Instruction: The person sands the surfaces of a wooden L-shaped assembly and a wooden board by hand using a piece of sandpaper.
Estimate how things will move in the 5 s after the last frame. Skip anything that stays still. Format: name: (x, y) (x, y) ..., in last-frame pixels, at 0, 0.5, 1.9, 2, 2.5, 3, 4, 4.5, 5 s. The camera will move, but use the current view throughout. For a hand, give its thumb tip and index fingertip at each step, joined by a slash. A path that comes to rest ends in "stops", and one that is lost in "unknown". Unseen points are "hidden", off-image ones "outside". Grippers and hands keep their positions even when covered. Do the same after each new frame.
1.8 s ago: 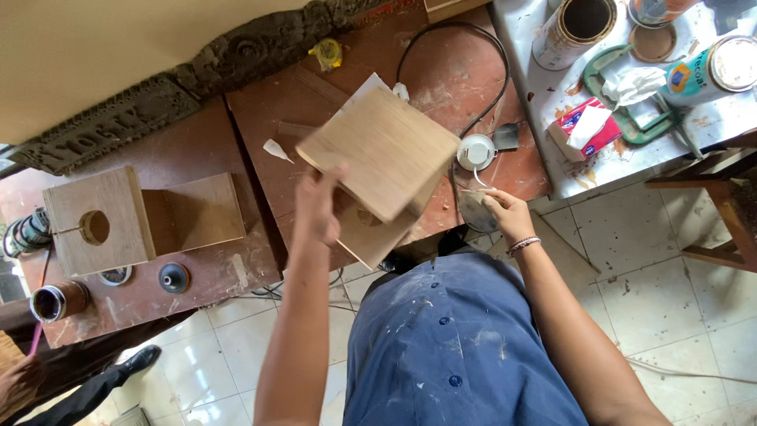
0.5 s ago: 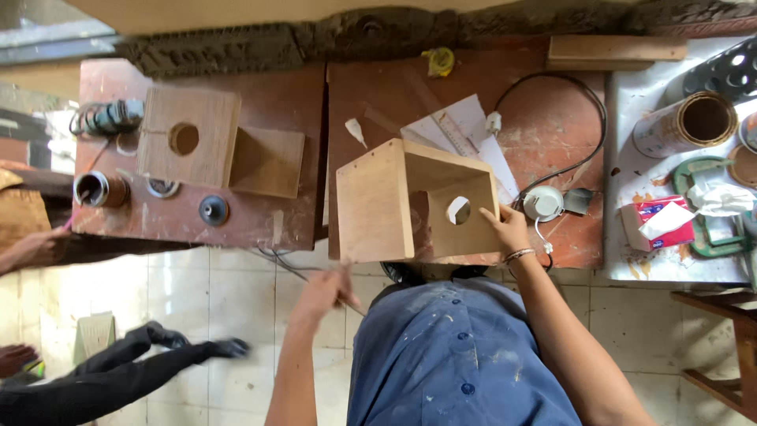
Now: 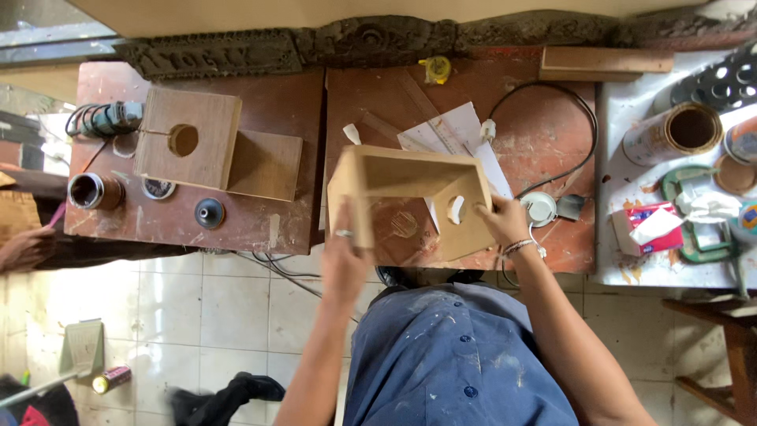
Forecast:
U-shaped wooden assembly with round hole: (412, 195) (459, 162) (420, 187) (420, 184) (461, 179) (473, 185) (481, 176) (481, 188) (474, 185)
piece of sandpaper: hidden hidden (534, 245) (523, 247) (471, 255) (457, 230) (450, 248) (461, 233) (443, 231)
left hand: (390, 255)/(352, 200) (392, 227)/(390, 211) (402, 228)/(393, 235) (402, 224)/(395, 231) (432, 218)/(425, 235) (437, 227)/(421, 235) (444, 218)/(427, 226) (450, 222)/(436, 207) (451, 227)/(428, 237)
right hand: (476, 207)/(481, 206) (505, 151)/(518, 136) (561, 247)/(556, 229) (544, 254)/(544, 235) (466, 260)/(462, 241) (456, 243)/(446, 228) (445, 257)/(437, 247) (459, 247)/(455, 233) (438, 228)/(437, 229)

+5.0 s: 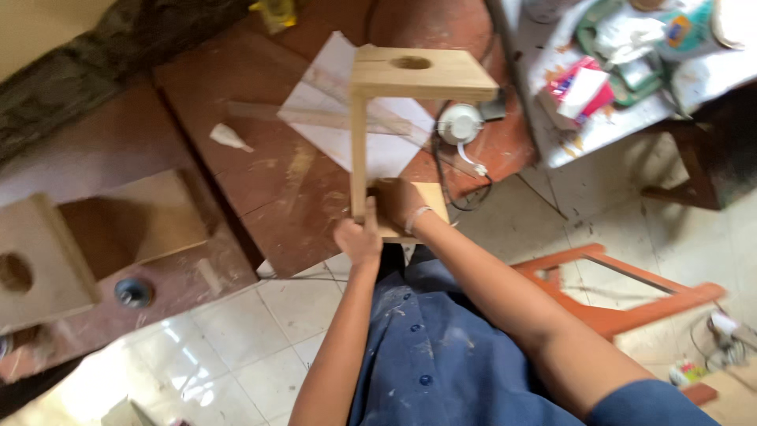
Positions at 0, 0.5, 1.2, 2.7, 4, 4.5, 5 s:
piece of sandpaper: (378, 193) (380, 183) (375, 214) (409, 211) (396, 199) (389, 203) (384, 188)
left hand: (376, 203)/(362, 217) (370, 198)/(361, 220) (364, 199)/(356, 220) (364, 199)/(359, 221) (362, 207)/(350, 204) (362, 211)/(351, 207) (364, 213)/(359, 208)
right hand: (371, 194)/(371, 193) (373, 196)/(370, 192) (380, 223)/(373, 215) (408, 213)/(398, 207) (397, 197)/(383, 203) (377, 208)/(381, 192) (385, 201)/(370, 199)

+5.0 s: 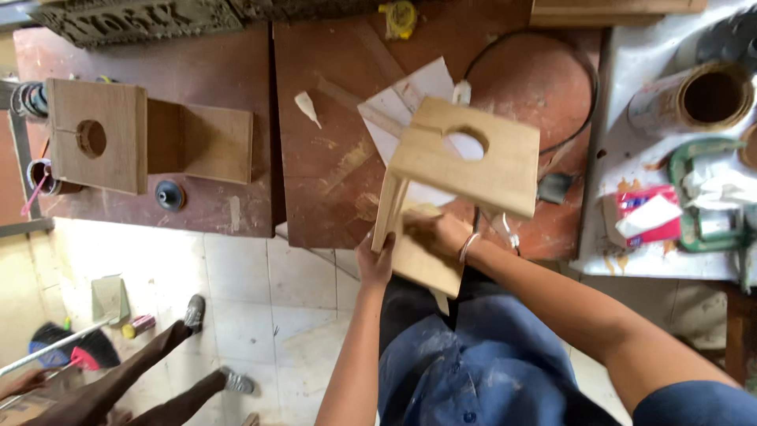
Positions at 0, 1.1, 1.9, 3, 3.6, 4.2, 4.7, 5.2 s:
U-shaped wooden assembly with round hole: (428, 189) (435, 188) (425, 187) (387, 190) (379, 195) (388, 192) (393, 193) (381, 180)
piece of sandpaper: (416, 224) (444, 273) (420, 263) (394, 246) (388, 248) (393, 248) (381, 260) (404, 210)
left hand: (388, 236)/(386, 229) (396, 213)/(380, 230) (392, 214)/(375, 232) (363, 223)/(362, 218) (359, 224)/(365, 226) (367, 228)/(364, 224) (374, 231)/(365, 226) (376, 230)/(367, 228)
right hand: (412, 235)/(399, 227) (454, 281)/(437, 276) (438, 271)/(420, 261) (395, 252)/(383, 247) (395, 254)/(382, 252) (377, 260)/(368, 262) (376, 265)/(366, 258) (402, 217)/(394, 213)

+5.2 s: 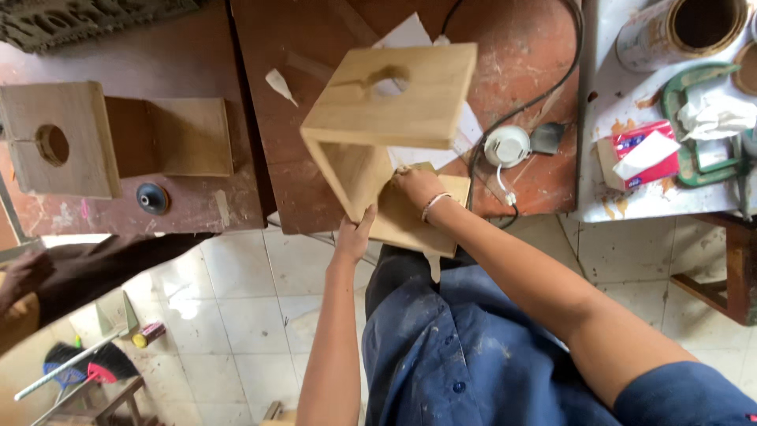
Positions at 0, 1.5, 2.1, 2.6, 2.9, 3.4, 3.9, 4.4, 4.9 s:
U-shaped wooden assembly with round hole: (376, 148) (395, 163) (402, 168) (397, 159) (429, 169) (440, 174) (434, 169) (427, 157) (415, 138)
piece of sandpaper: (403, 178) (407, 218) (414, 235) (417, 271) (419, 297) (424, 262) (440, 253) (449, 232) (456, 166)
left hand: (377, 200)/(367, 201) (390, 214)/(375, 210) (392, 219)/(378, 210) (396, 226)/(387, 217) (408, 230)/(393, 212) (411, 227)/(391, 209) (409, 218)/(388, 209) (409, 214)/(389, 207) (414, 209)/(392, 200)
right hand: (402, 185)/(393, 182) (403, 227)/(401, 226) (400, 230)/(409, 223) (416, 211)/(403, 199) (426, 303)/(421, 305) (423, 255)/(425, 251) (452, 222)/(450, 206) (462, 228)/(442, 230) (451, 180)/(448, 179)

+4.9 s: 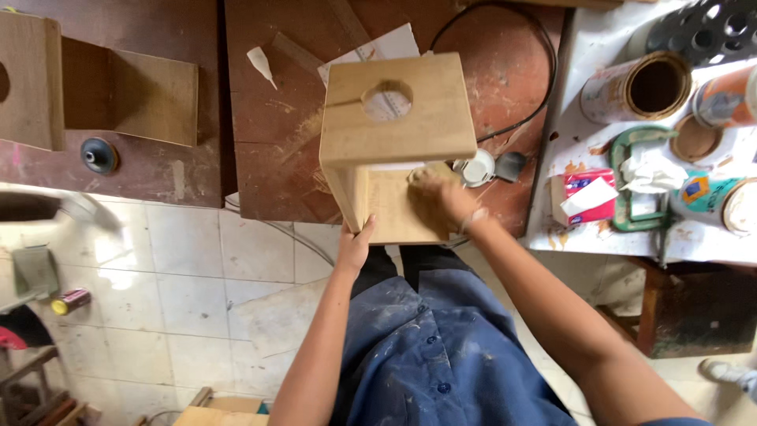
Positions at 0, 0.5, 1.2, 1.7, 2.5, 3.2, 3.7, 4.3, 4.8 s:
U-shaped wooden assembly with round hole: (388, 148) (395, 153) (386, 166) (376, 219) (370, 209) (342, 200) (340, 188) (346, 194) (348, 201)
piece of sandpaper: (422, 182) (418, 180) hidden hidden (341, 200) (325, 183) (323, 187) (318, 196) (323, 180)
left hand: (377, 217)/(357, 204) (368, 213)/(358, 204) (372, 237)/(357, 220) (340, 278)/(310, 226) (265, 182)/(280, 181) (272, 189)/(257, 169) (267, 181)/(268, 173) (269, 188)/(268, 179) (273, 192)/(271, 183)
right hand: (415, 195)/(413, 193) (413, 181)/(402, 171) (406, 181)/(404, 166) (347, 215)/(337, 197) (328, 216)/(320, 198) (306, 200)/(305, 176) (300, 208)/(302, 186) (307, 208)/(296, 188) (305, 202)/(298, 185)

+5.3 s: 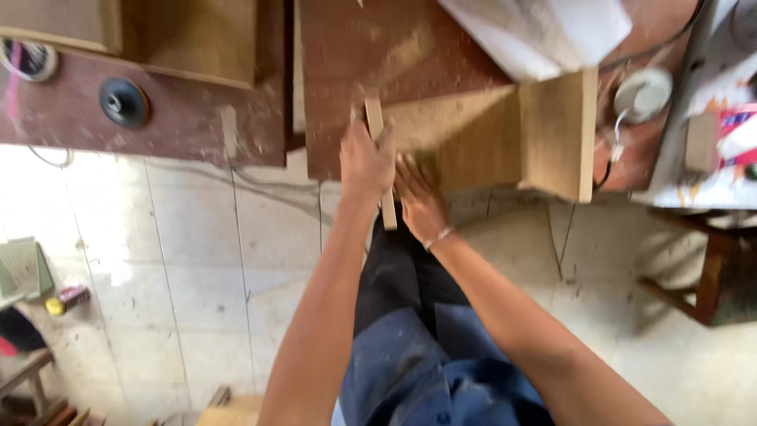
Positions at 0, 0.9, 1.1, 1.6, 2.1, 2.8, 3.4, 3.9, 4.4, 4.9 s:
U-shaped wooden assembly with round hole: (485, 142) (490, 139) (488, 138) (487, 138) (491, 128) stops
piece of sandpaper: (420, 167) (428, 114) (405, 123) (390, 157) (396, 138) (396, 175) (431, 155) (400, 239) (404, 170) (431, 127)
left hand: (392, 122)/(359, 112) (388, 117)/(376, 133) (389, 113)/(377, 118) (389, 114)/(375, 103) (392, 114)/(376, 112) (395, 99)/(382, 85) (393, 111)/(385, 111) (394, 109)/(383, 116) stops
right hand: (400, 172)/(388, 149) (420, 125)/(418, 108) (392, 131)/(388, 109) (394, 162)/(380, 142) (390, 139)/(388, 121) (399, 172)/(390, 149) (429, 173)/(427, 188) (414, 239)/(403, 227) (414, 197)/(397, 164) (432, 135)/(424, 134)

